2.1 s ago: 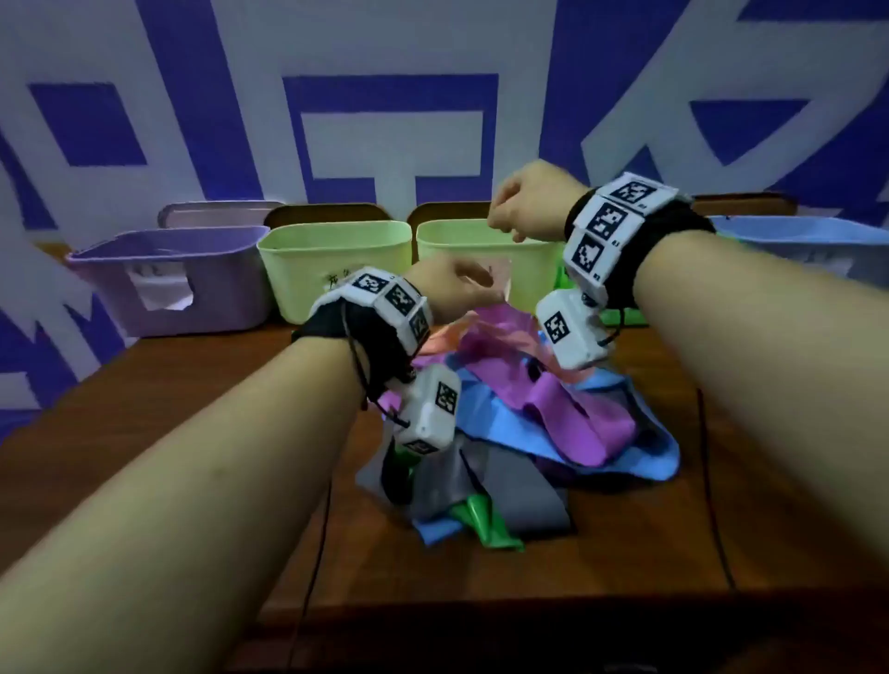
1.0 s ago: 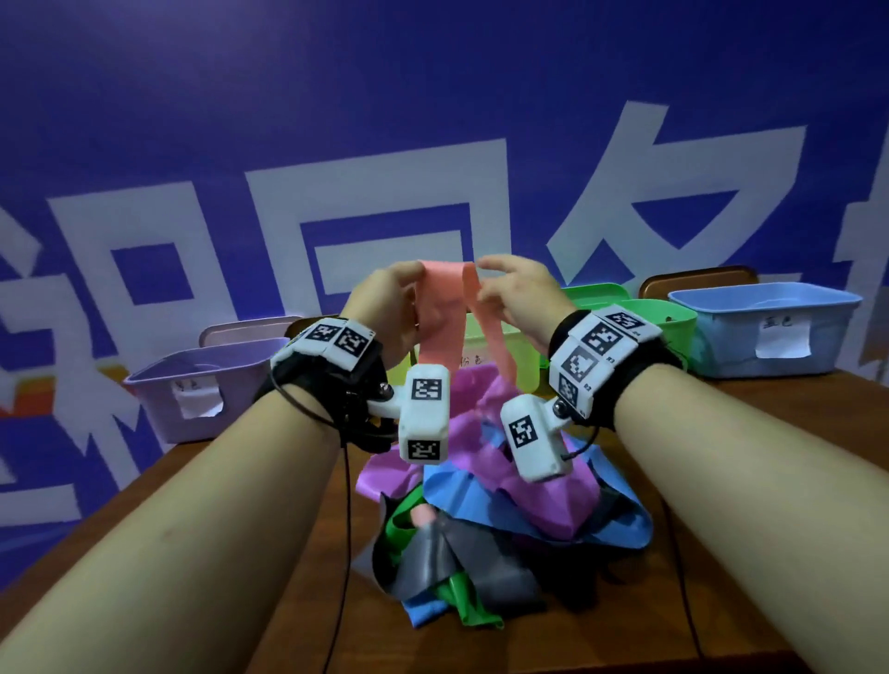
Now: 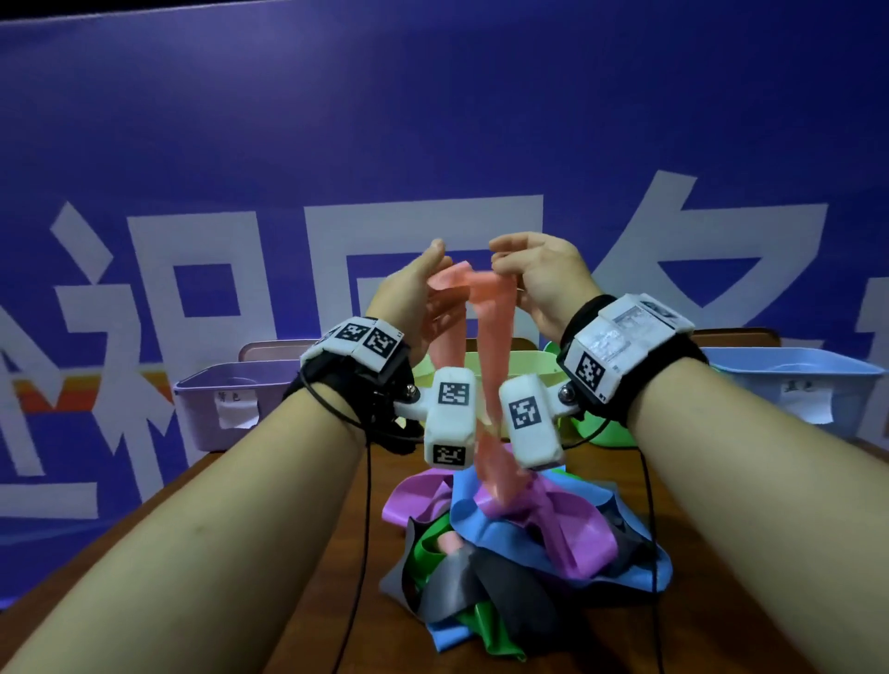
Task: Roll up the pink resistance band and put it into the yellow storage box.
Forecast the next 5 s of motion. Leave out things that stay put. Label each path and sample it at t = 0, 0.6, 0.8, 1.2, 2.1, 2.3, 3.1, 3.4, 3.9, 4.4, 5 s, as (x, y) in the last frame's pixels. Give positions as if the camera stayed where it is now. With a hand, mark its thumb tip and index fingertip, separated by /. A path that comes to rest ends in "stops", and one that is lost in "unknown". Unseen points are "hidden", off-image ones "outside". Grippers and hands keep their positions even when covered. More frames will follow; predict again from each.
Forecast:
pink resistance band: (489, 361) (458, 394) (480, 418) (488, 439) (475, 423) (480, 427) (480, 402) (486, 379) (496, 353) (506, 366) (497, 372)
left hand: (444, 246)/(461, 267) (441, 259)/(451, 285) (452, 252)/(452, 290) (507, 327)/(487, 329) (449, 317)/(474, 335) (465, 316)/(480, 330) (476, 334)/(470, 336) (479, 383)/(479, 375) (463, 385)/(461, 380) (446, 410)/(441, 402) (426, 391)/(407, 400)
right hand: (494, 271)/(489, 250) (469, 290)/(475, 298) (486, 288)/(486, 296) (498, 308)/(485, 313) (470, 316)/(472, 330) (475, 327)/(473, 326) (500, 259)/(490, 267) (525, 258)/(514, 260) (547, 271)/(539, 270) (575, 291)/(566, 287) (583, 310)/(575, 305)

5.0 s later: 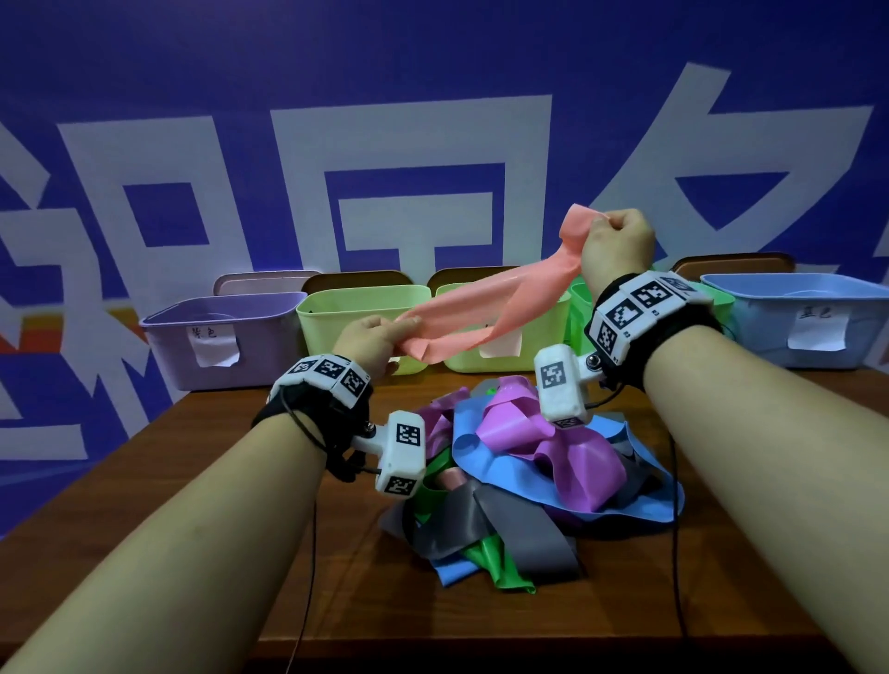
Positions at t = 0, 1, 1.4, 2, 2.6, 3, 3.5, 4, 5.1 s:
pink resistance band: (503, 299) (497, 306) (494, 315) (501, 337) (507, 337) (500, 315) (449, 276) (493, 320) (529, 417)
left hand: (422, 321)/(402, 331) (393, 350)/(385, 342) (398, 360)/(404, 352) (415, 368)/(419, 367) (445, 365)/(431, 396) (412, 403)/(408, 399) (413, 168)/(404, 174) (439, 23)/(416, 20) (482, 215)/(492, 220)
right hand: (605, 224)/(595, 218) (602, 243)/(591, 237) (588, 231)/(575, 229) (585, 250)/(573, 247) (593, 231)/(581, 228) (574, 196)/(562, 199) (472, 119)/(462, 125) (490, 28)/(474, 29) (501, 210)/(504, 224)

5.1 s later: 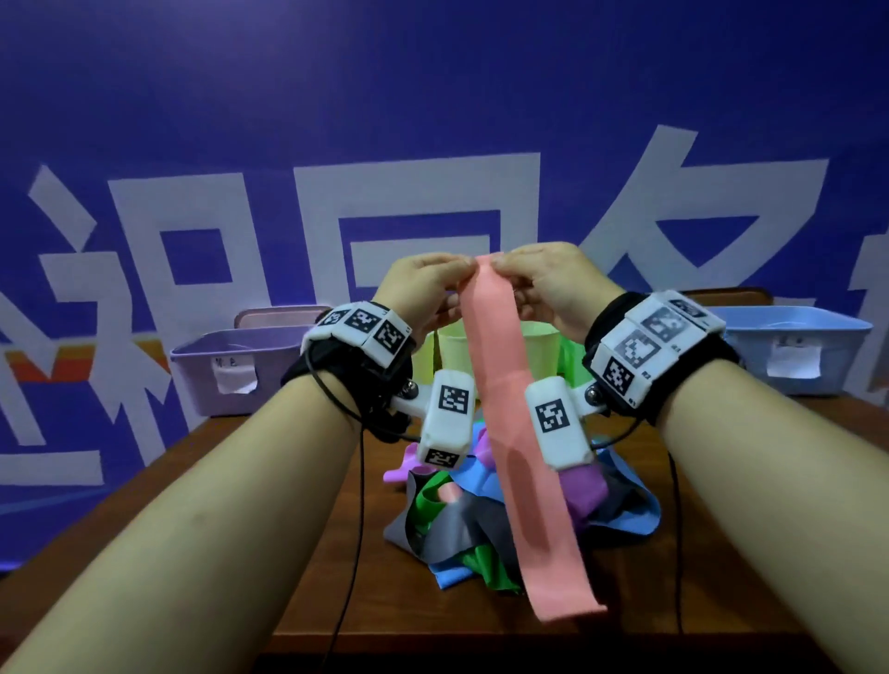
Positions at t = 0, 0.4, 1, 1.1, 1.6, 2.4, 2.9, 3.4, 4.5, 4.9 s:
pink resistance band: (514, 434) (500, 475) (492, 463) (492, 463) (494, 459) (493, 460) (492, 459) (492, 459) (490, 454) (491, 447)
left hand: (472, 265)/(481, 269) (487, 321)/(491, 329) (479, 333)/(482, 339) (479, 337)/(482, 341) (482, 336)/(485, 337) (480, 332)/(483, 335) (481, 338)/(483, 329) (481, 338)/(483, 331) (480, 333)/(484, 332) (483, 336)/(482, 323)
right hand: (488, 262)/(491, 273) (488, 321)/(487, 330) (481, 333)/(479, 341) (481, 334)/(481, 344) (484, 337)/(481, 342) (485, 336)/(485, 333) (484, 330)/(480, 333) (483, 332)/(484, 333) stops

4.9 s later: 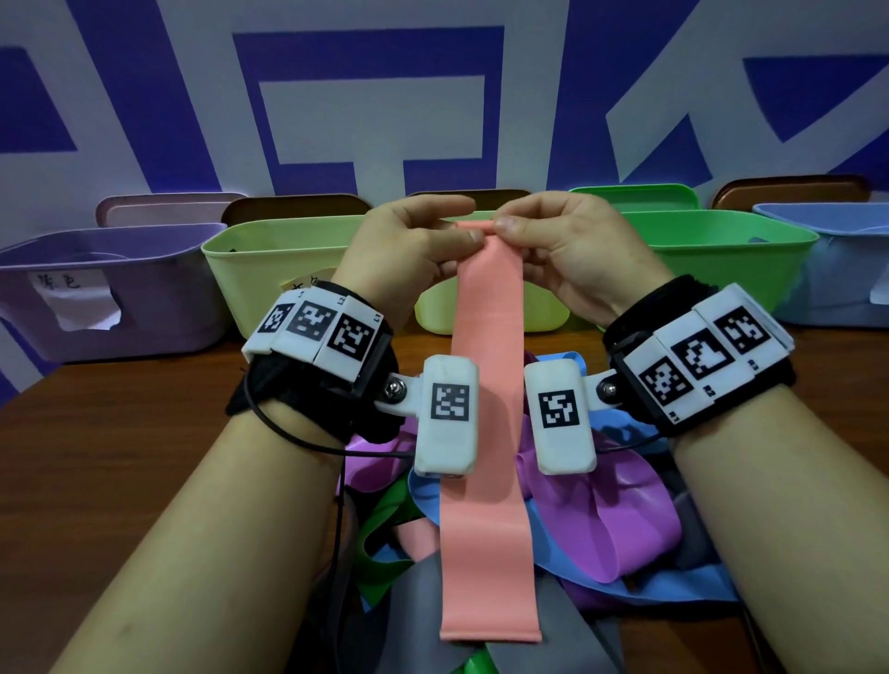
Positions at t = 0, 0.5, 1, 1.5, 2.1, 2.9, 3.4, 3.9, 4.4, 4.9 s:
pink resistance band: (490, 431) (490, 413) (484, 391) (484, 371) (484, 343) (491, 293) (494, 274) (493, 280) (497, 274) (487, 277)
left hand: (481, 235)/(480, 209) (473, 229)/(481, 213) (465, 220)/(474, 225) (463, 210)/(473, 226) (462, 213)/(470, 220) (485, 205)/(486, 205) (470, 227)/(476, 200) (476, 217)/(479, 196) (481, 230)/(493, 220) (478, 211)/(491, 210)
right hand: (493, 225)/(490, 221) (491, 204)/(478, 221) (481, 214)/(489, 213) (486, 223)/(490, 218) (489, 215)/(486, 206) (498, 204)/(493, 208) (498, 210)/(489, 194) (498, 200)/(476, 202) (495, 216)/(508, 204) (488, 232)/(484, 202)

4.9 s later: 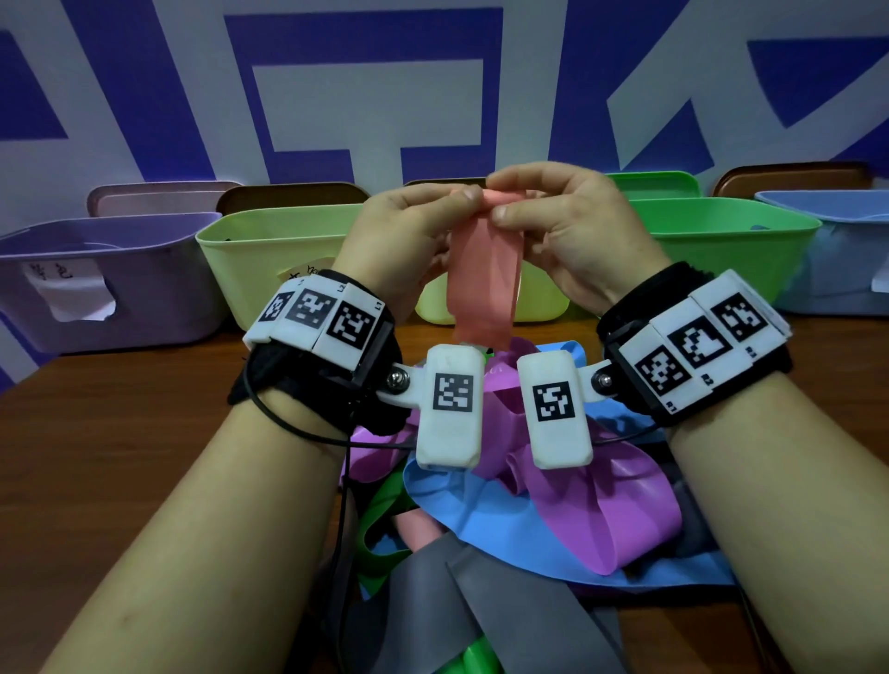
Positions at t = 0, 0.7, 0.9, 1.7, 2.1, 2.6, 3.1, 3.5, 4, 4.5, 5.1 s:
pink resistance band: (486, 264) (483, 246) (498, 251) (484, 240) (483, 229) (481, 221) (489, 202) (480, 199) (478, 203) (485, 209) (482, 201)
left hand: (476, 196)/(490, 195) (473, 203)/(477, 189) (479, 202)/(484, 194) (468, 200)/(468, 206) (476, 191)/(478, 206) (472, 218)/(474, 192) (470, 190)/(471, 210) (474, 194)/(458, 212) (472, 230)/(453, 190) (463, 178)/(468, 204) (481, 199)/(481, 195)
right hand: (487, 218)/(482, 187) (493, 173)/(471, 195) (492, 192)/(484, 193) (485, 202)/(475, 185) (493, 202)/(489, 197) (493, 195)/(487, 207) (510, 183)/(505, 192) (498, 190)/(496, 194) (497, 196)/(495, 194) (487, 213)/(492, 189) (492, 196)/(479, 182)

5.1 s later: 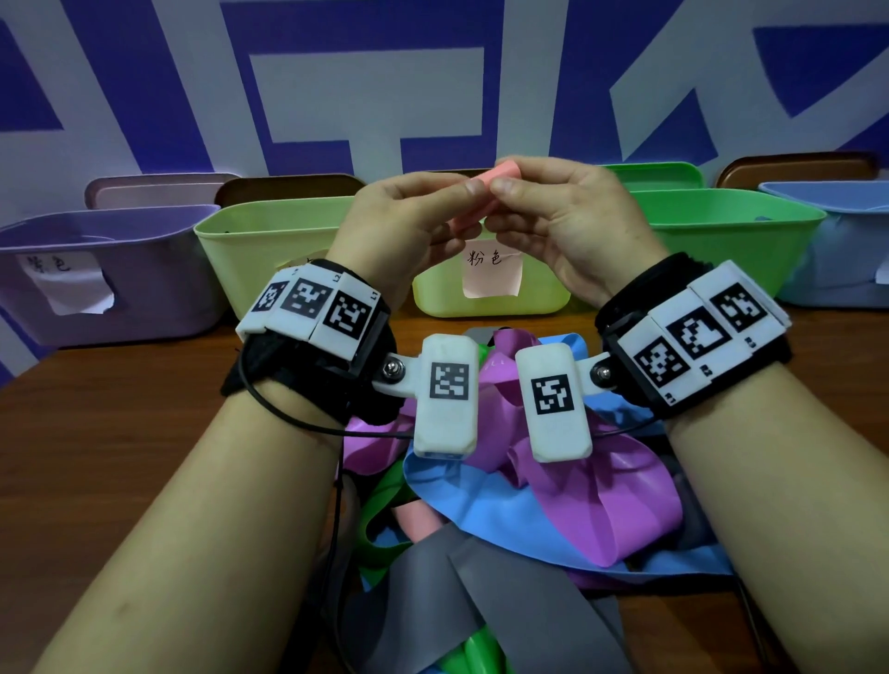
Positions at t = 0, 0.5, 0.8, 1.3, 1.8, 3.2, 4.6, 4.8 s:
pink resistance band: (483, 190) (482, 190) (480, 194) (471, 204) (482, 201) outside (462, 19) (454, 65)
left hand: (482, 188)/(482, 185) (476, 195)/(482, 180) (472, 195)/(478, 180) (475, 210)/(475, 186) (466, 179)/(475, 200) outside (457, 32)/(458, 20) (447, 72)/(447, 63)
right hand: (493, 186)/(480, 171) (495, 200)/(478, 172) (496, 215)/(485, 171) (491, 188)/(480, 191) (489, 201)/(481, 183) outside (462, 14)/(464, 14) (456, 65)/(461, 79)

